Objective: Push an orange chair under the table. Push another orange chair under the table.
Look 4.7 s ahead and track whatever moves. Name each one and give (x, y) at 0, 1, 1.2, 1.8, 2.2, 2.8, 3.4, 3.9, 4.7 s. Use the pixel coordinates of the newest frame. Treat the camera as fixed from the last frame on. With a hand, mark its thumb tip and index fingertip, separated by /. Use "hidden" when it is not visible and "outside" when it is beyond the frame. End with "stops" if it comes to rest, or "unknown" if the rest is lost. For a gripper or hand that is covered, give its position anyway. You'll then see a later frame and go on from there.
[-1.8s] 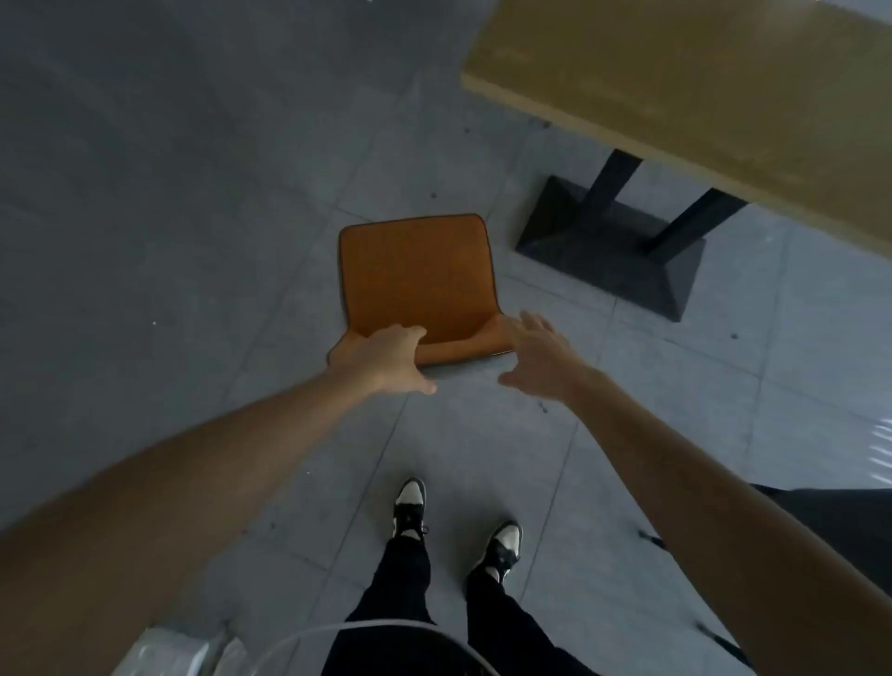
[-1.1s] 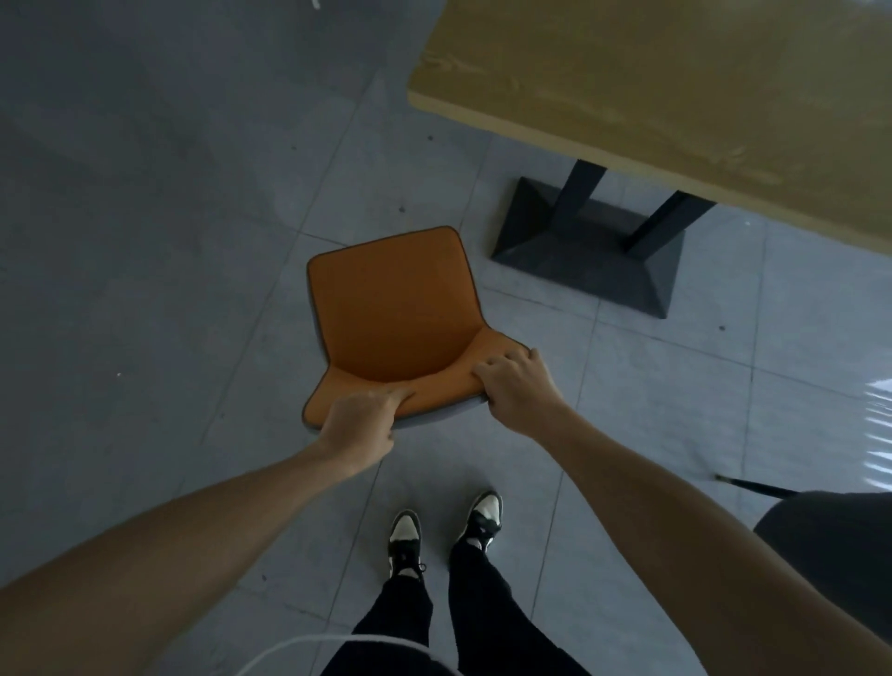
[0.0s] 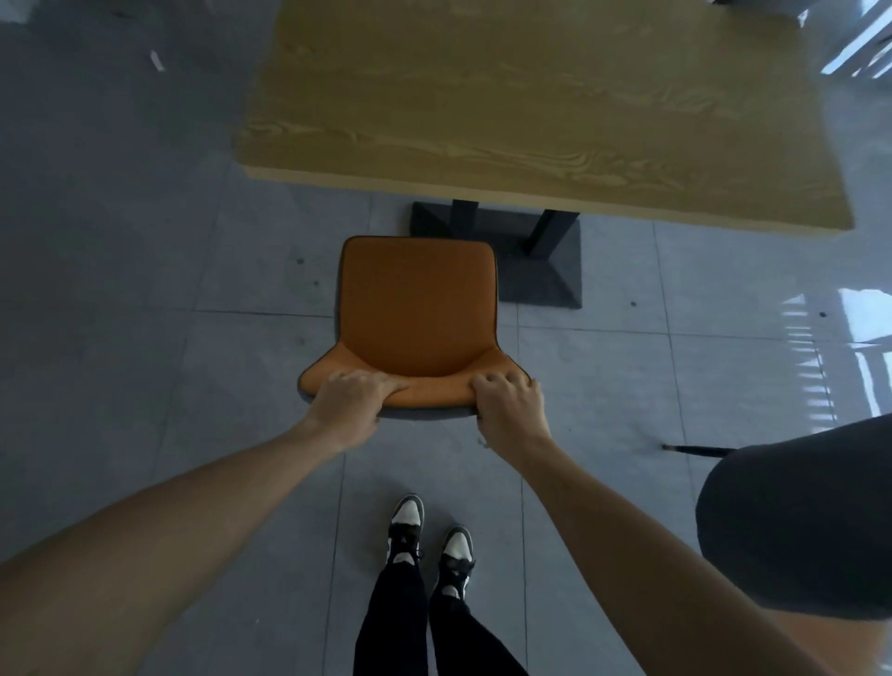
orange chair with grey back: (417, 329) (477, 332) stops
orange chair with grey back: (801, 527) (801, 527) (801, 527) (808, 532) (825, 533) (837, 516) (801, 486) (794, 516) (842, 495)
left hand: (370, 409)/(414, 375) (860, 590)/(851, 521) outside outside outside outside (890, 573)/(837, 572) outside/(841, 645) outside
right hand: (489, 412)/(479, 398) outside outside outside outside outside/(876, 537) outside outside outside

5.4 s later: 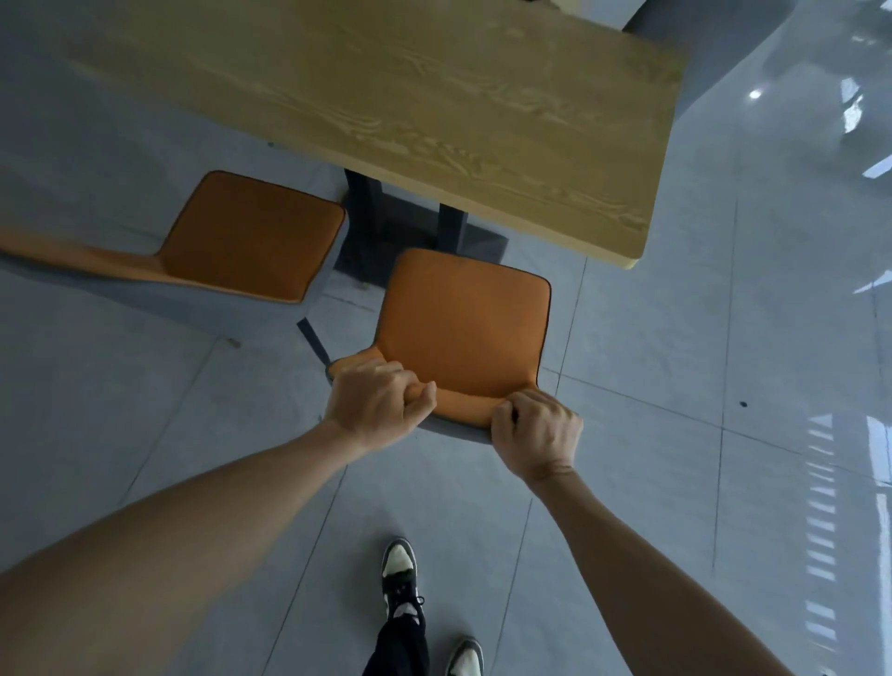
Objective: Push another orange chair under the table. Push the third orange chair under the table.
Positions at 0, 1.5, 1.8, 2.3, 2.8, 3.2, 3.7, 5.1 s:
orange chair with grey back: (454, 344) (492, 318) stops
orange chair with grey back: (711, 45) (711, 45) (711, 45) (711, 45) outside outside outside outside
left hand: (429, 372)/(405, 395) (733, 247)/(707, 258) (829, 75)/(786, 76) outside outside outside outside outside
right hand: (515, 404)/(522, 431) (797, 262)/(776, 273) (879, 115)/(857, 125) outside outside outside outside outside

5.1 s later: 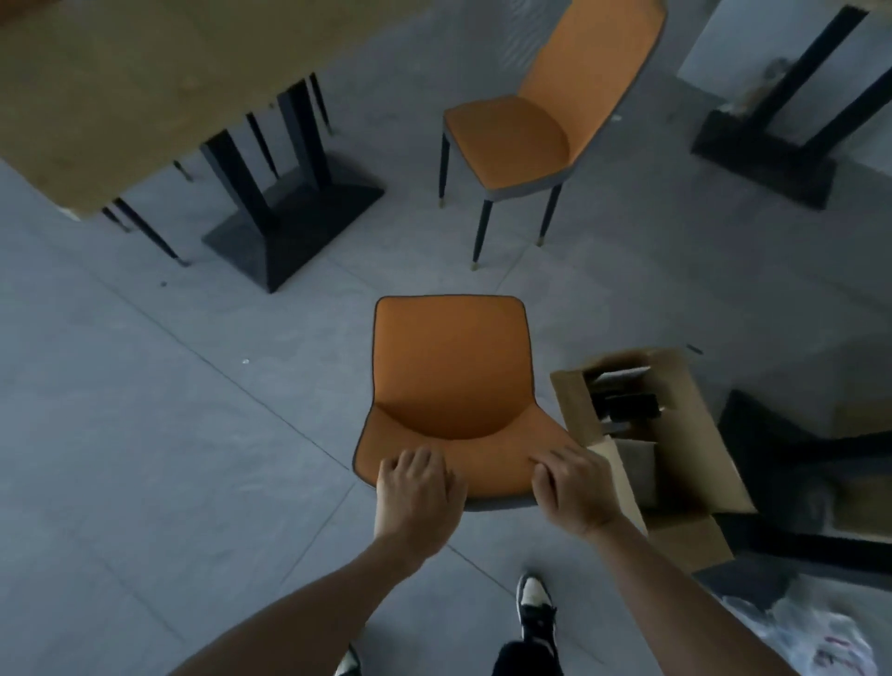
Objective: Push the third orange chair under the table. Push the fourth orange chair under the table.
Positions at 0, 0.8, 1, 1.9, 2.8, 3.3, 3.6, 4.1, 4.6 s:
orange chair with grey back: (457, 401) (439, 315) (422, 284) (358, 232) (343, 224) (345, 234) stops
left hand: (452, 462)/(443, 489) (480, 310)/(476, 338) (463, 257)/(463, 285) (386, 153)/(397, 179) (415, 108)/(417, 145) (551, 10)/(538, 40) outside/(590, 6) outside/(629, 2) outside/(648, 20)
right hand: (542, 458)/(540, 475) (544, 282)/(536, 296) (519, 228)/(514, 243) (428, 128)/(435, 141) (452, 99)/(433, 104) outside/(549, 0) outside outside outside

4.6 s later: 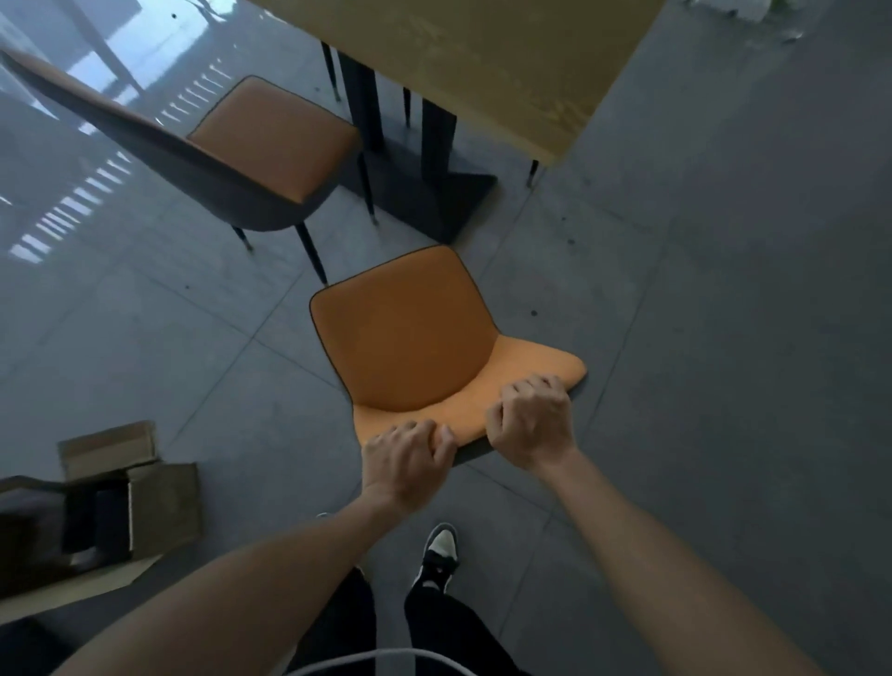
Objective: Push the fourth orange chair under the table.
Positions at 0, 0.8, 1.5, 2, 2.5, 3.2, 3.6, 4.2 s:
orange chair with grey back: (244, 164) (244, 164) (244, 164) (244, 164) (234, 155) (226, 132) (219, 121) (209, 99)
orange chair with grey back: (429, 355) (401, 280) (386, 199) (387, 194) (386, 193) (363, 196) (358, 192) (363, 187)
left hand: (443, 427)/(430, 447) (324, 280)/(297, 298) (264, 133)/(242, 150) (253, 109)/(244, 132) (132, 132)/(164, 130) (136, 105)/(168, 110) (133, 97)/(163, 99) (130, 89)/(154, 94)
right hand: (504, 404)/(517, 421) (390, 295)/(394, 321) (315, 168)/(319, 194) (319, 153)/(322, 182) (254, 146)/(264, 126) (220, 143)/(213, 131) (213, 138)/(198, 117) (220, 133)/(216, 125)

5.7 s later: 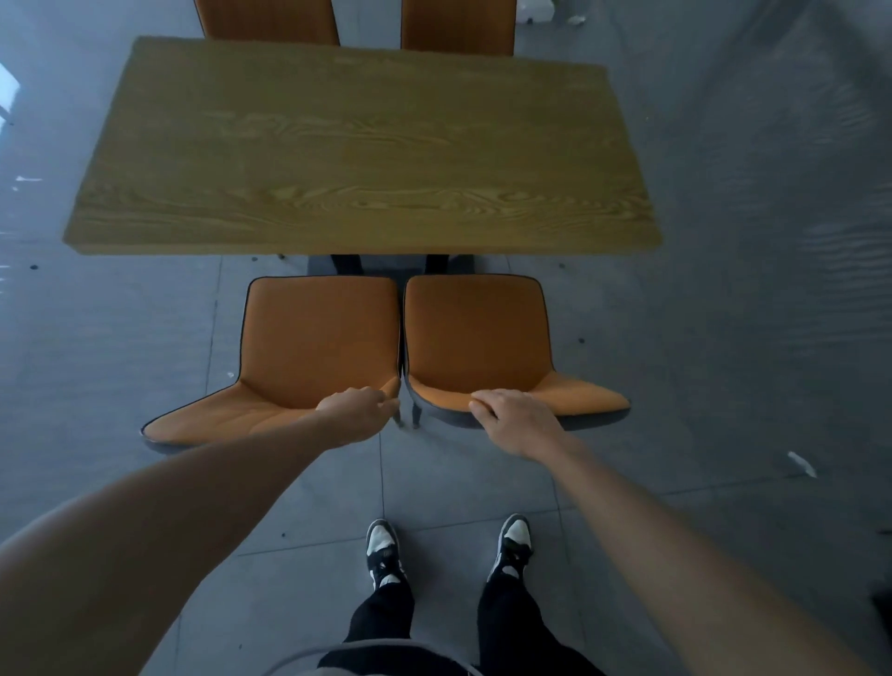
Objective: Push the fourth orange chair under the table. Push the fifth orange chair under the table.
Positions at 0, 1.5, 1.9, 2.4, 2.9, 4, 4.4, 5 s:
orange chair with grey back: (457, 26) (457, 26) (457, 26) (457, 26) (457, 26) (458, 55) (459, 56) (442, 41)
orange chair with grey back: (268, 21) (268, 21) (268, 21) (268, 21) (268, 21) (293, 33) (284, 49) (295, 40)
orange chair with grey back: (307, 362) outside outside outside outside outside outside hidden
orange chair with grey back: (488, 351) hidden hidden hidden hidden outside stops
left hand: (401, 392)/(385, 416) (720, 64)/(681, 79) outside outside outside outside outside outside
right hand: (474, 401)/(475, 393) (749, 74)/(737, 65) outside outside outside outside outside outside

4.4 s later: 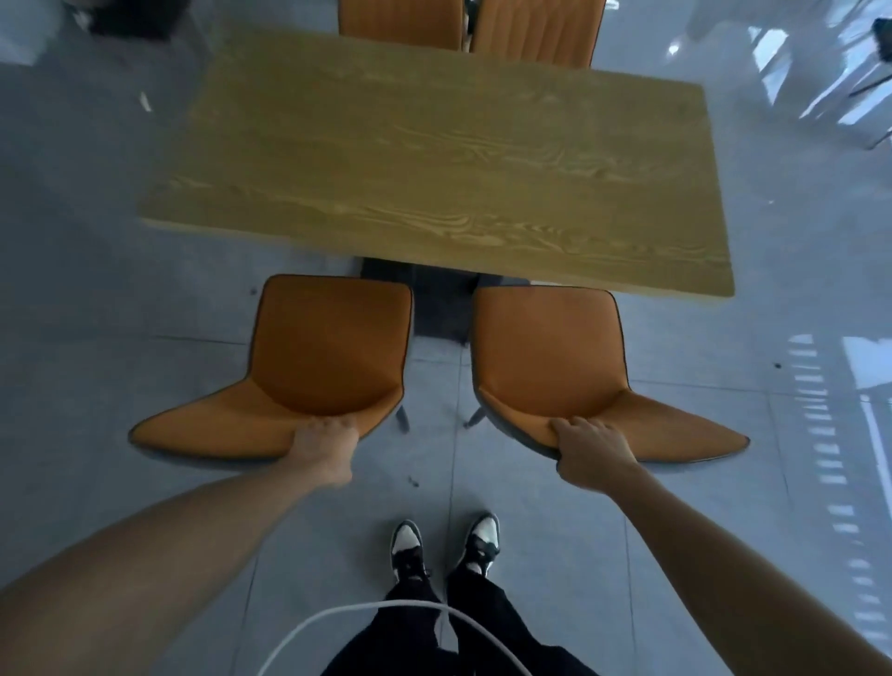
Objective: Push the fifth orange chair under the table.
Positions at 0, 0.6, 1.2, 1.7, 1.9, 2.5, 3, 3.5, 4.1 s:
orange chair with grey back: (314, 379) (336, 389) (345, 375) (344, 375) (340, 360) (342, 367) stops
orange chair with grey back: (569, 379) (554, 395) (528, 382) (523, 382) stops
left hand: (337, 461)/(343, 434) (375, 465)/(379, 464) (388, 450)/(388, 452) (388, 454)/(387, 456) (370, 436)/(370, 438) (382, 450)/(382, 453) (406, 447)/(389, 432) (388, 412)/(360, 452) (384, 413)/(367, 445)
right hand: (564, 459)/(556, 437) (535, 466)/(527, 463) (499, 449)/(492, 448) (497, 451)/(488, 448) (494, 454)/(489, 453) (492, 458)/(486, 456) (473, 433)/(498, 458) (517, 440)/(523, 469) (507, 430)/(512, 457)

